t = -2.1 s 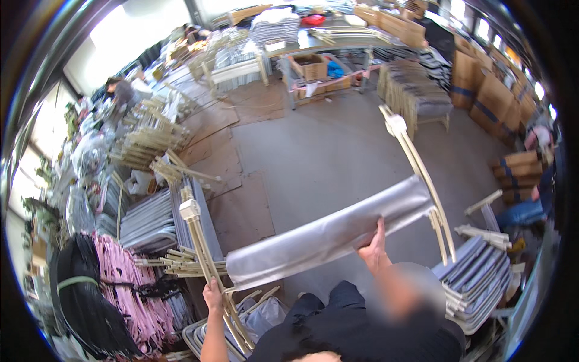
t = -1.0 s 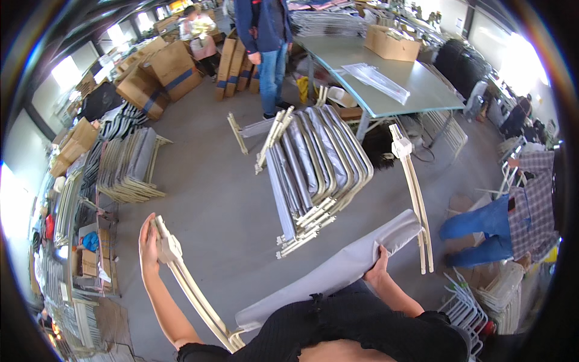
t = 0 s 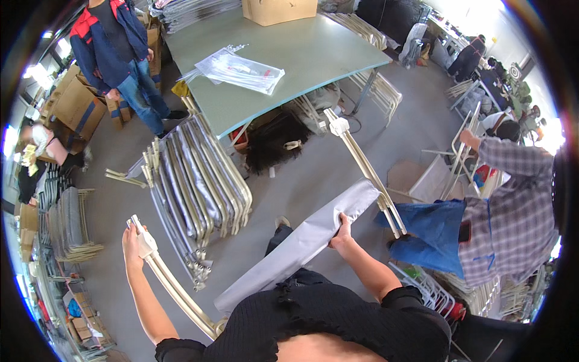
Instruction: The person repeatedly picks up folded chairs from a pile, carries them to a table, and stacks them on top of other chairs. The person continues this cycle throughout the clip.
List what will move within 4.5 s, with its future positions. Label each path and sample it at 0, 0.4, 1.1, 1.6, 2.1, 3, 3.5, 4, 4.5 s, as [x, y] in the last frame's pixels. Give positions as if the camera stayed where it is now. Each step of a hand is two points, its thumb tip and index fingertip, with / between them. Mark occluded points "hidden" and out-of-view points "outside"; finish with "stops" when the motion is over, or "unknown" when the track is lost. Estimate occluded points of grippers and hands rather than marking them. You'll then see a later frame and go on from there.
folded cream chair frame with gray fabric: [299, 246] [308, 146] [307, 92] [289, 72] [294, 61] [357, 94] [352, 70] [310, 68] [278, 145]
left hand: [132, 223]/[139, 224] [166, 172]/[172, 174] [191, 168]/[192, 173] [214, 155]/[211, 155] [213, 157]/[211, 160] [205, 166]/[203, 168] unknown
right hand: [341, 211]/[327, 216] [355, 156]/[344, 162] [368, 106]/[377, 103] [398, 118]/[403, 117] [395, 119]/[401, 118] [385, 108]/[389, 105] [386, 107]/[390, 105] [387, 104]/[392, 102] [324, 85]/[326, 80]

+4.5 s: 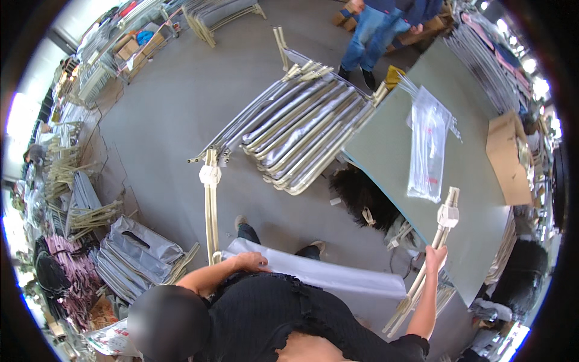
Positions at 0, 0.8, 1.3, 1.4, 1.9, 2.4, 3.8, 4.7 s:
folded cream chair frame with gray fabric: [318, 273] [182, 142] [184, 95] [187, 91] [220, 100] [230, 109] [194, 133] [194, 133]
left hand: [270, 272]/[264, 266] [158, 195]/[153, 194] [165, 155]/[163, 154] [176, 145]/[173, 143] [214, 133]/[212, 133] [229, 146]/[226, 144] [146, 256]/[149, 258] [84, 212]/[86, 215]
right hand: [430, 247]/[437, 247] [274, 124]/[284, 124] [247, 77]/[255, 66] [248, 69]/[250, 57] [228, 125]/[233, 116] [227, 146]/[234, 140] [43, 181]/[30, 162] [79, 157]/[80, 158]

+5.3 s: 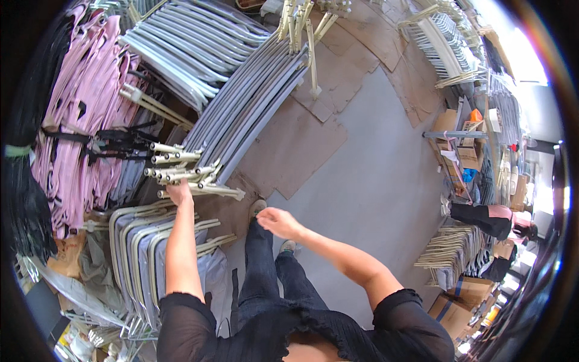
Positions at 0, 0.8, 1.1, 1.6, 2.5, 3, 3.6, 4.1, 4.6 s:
folded cream chair frame with gray fabric: [260, 122] [276, 133] [284, 137] [294, 141] [364, 202] [393, 312] outside outside outside
folded cream chair frame with gray fabric: [252, 116] [261, 107] [259, 107] [262, 106] [262, 106] [262, 106] hidden hidden hidden
left hand: [184, 177]/[172, 182] [225, 216]/[212, 212] [244, 224]/[230, 222] [287, 238]/[279, 238] [283, 274]/[279, 268] [337, 276]/[327, 278] outside/[409, 361] outside outside
right hand: [259, 221]/[258, 218] [197, 180]/[206, 177] [184, 184]/[202, 165] [276, 177]/[293, 181] [345, 245]/[339, 246] [356, 346]/[354, 340] outside outside outside

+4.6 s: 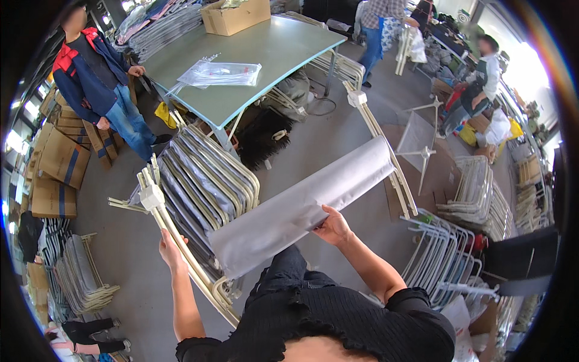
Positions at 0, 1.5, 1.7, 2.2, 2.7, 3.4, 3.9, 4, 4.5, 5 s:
folded cream chair frame with gray fabric: [306, 206] [317, 132] [316, 108] [321, 121] [325, 134] [334, 116] [333, 126] [332, 126] [337, 117] [337, 114]
left hand: [162, 228]/[173, 232] [205, 149]/[214, 160] [207, 148]/[217, 158] [199, 135]/[206, 148] [200, 143]/[197, 144] [210, 153]/[208, 157] [215, 146]/[210, 152] [215, 145]/[210, 151] [208, 160]/[204, 165] [207, 157]/[203, 164]
right hand: [323, 205]/[308, 208] [335, 75]/[335, 75] [337, 75]/[342, 65] [361, 82]/[362, 76] [362, 94]/[364, 90] [361, 81]/[363, 75] [365, 84]/[368, 78] [366, 84]/[368, 79] [360, 83]/[362, 78] [356, 79]/[357, 74]

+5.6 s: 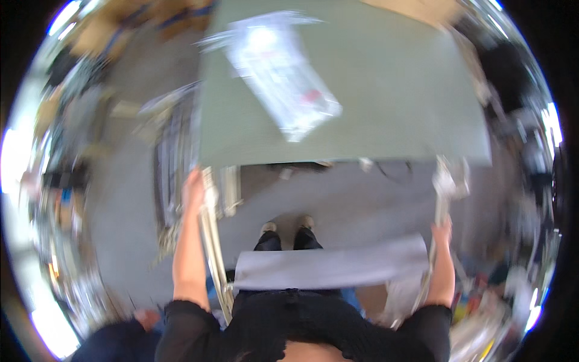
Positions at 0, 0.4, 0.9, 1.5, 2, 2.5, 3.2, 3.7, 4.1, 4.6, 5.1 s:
folded cream chair frame with gray fabric: [333, 267] [308, 275] [234, 286] [182, 282] [181, 282] [149, 276] [122, 259] [129, 246] [131, 208] [164, 195] [164, 202]
left hand: [197, 175]/[198, 172] [139, 192]/[142, 190] [103, 245]/[103, 239] [94, 265]/[93, 260] [131, 289]/[127, 283] [145, 302]/[146, 296] [133, 286]/[132, 287] [129, 277]/[130, 279] [136, 232]/[137, 236] [161, 213]/[164, 215] [168, 251]/[169, 253]
right hand: [431, 223]/[444, 214] [443, 193]/[452, 182] [386, 150]/[398, 130] [256, 138]/[264, 115] [160, 213]/[163, 199] [148, 212]/[152, 198] [111, 215]/[117, 218] [107, 211]/[114, 214] [167, 277]/[174, 278] [187, 298]/[194, 298] [186, 298]/[192, 299]

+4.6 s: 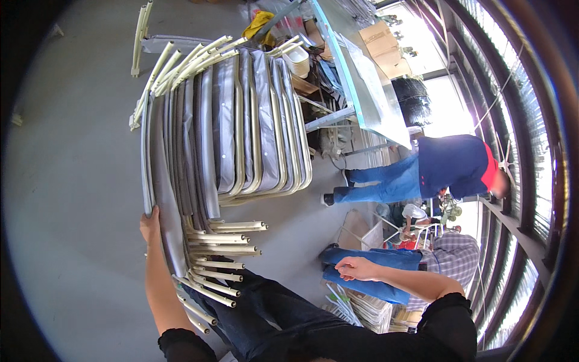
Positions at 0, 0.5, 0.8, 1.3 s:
folded cream chair frame with gray fabric: [161, 176] [160, 188] stops
left hand: [157, 208]/[148, 215] [175, 274]/[174, 277] [176, 343]/[181, 349] outside
right hand: [339, 269]/[336, 270] [334, 274]/[332, 274] [331, 271]/[329, 267] [316, 282]/[312, 279]

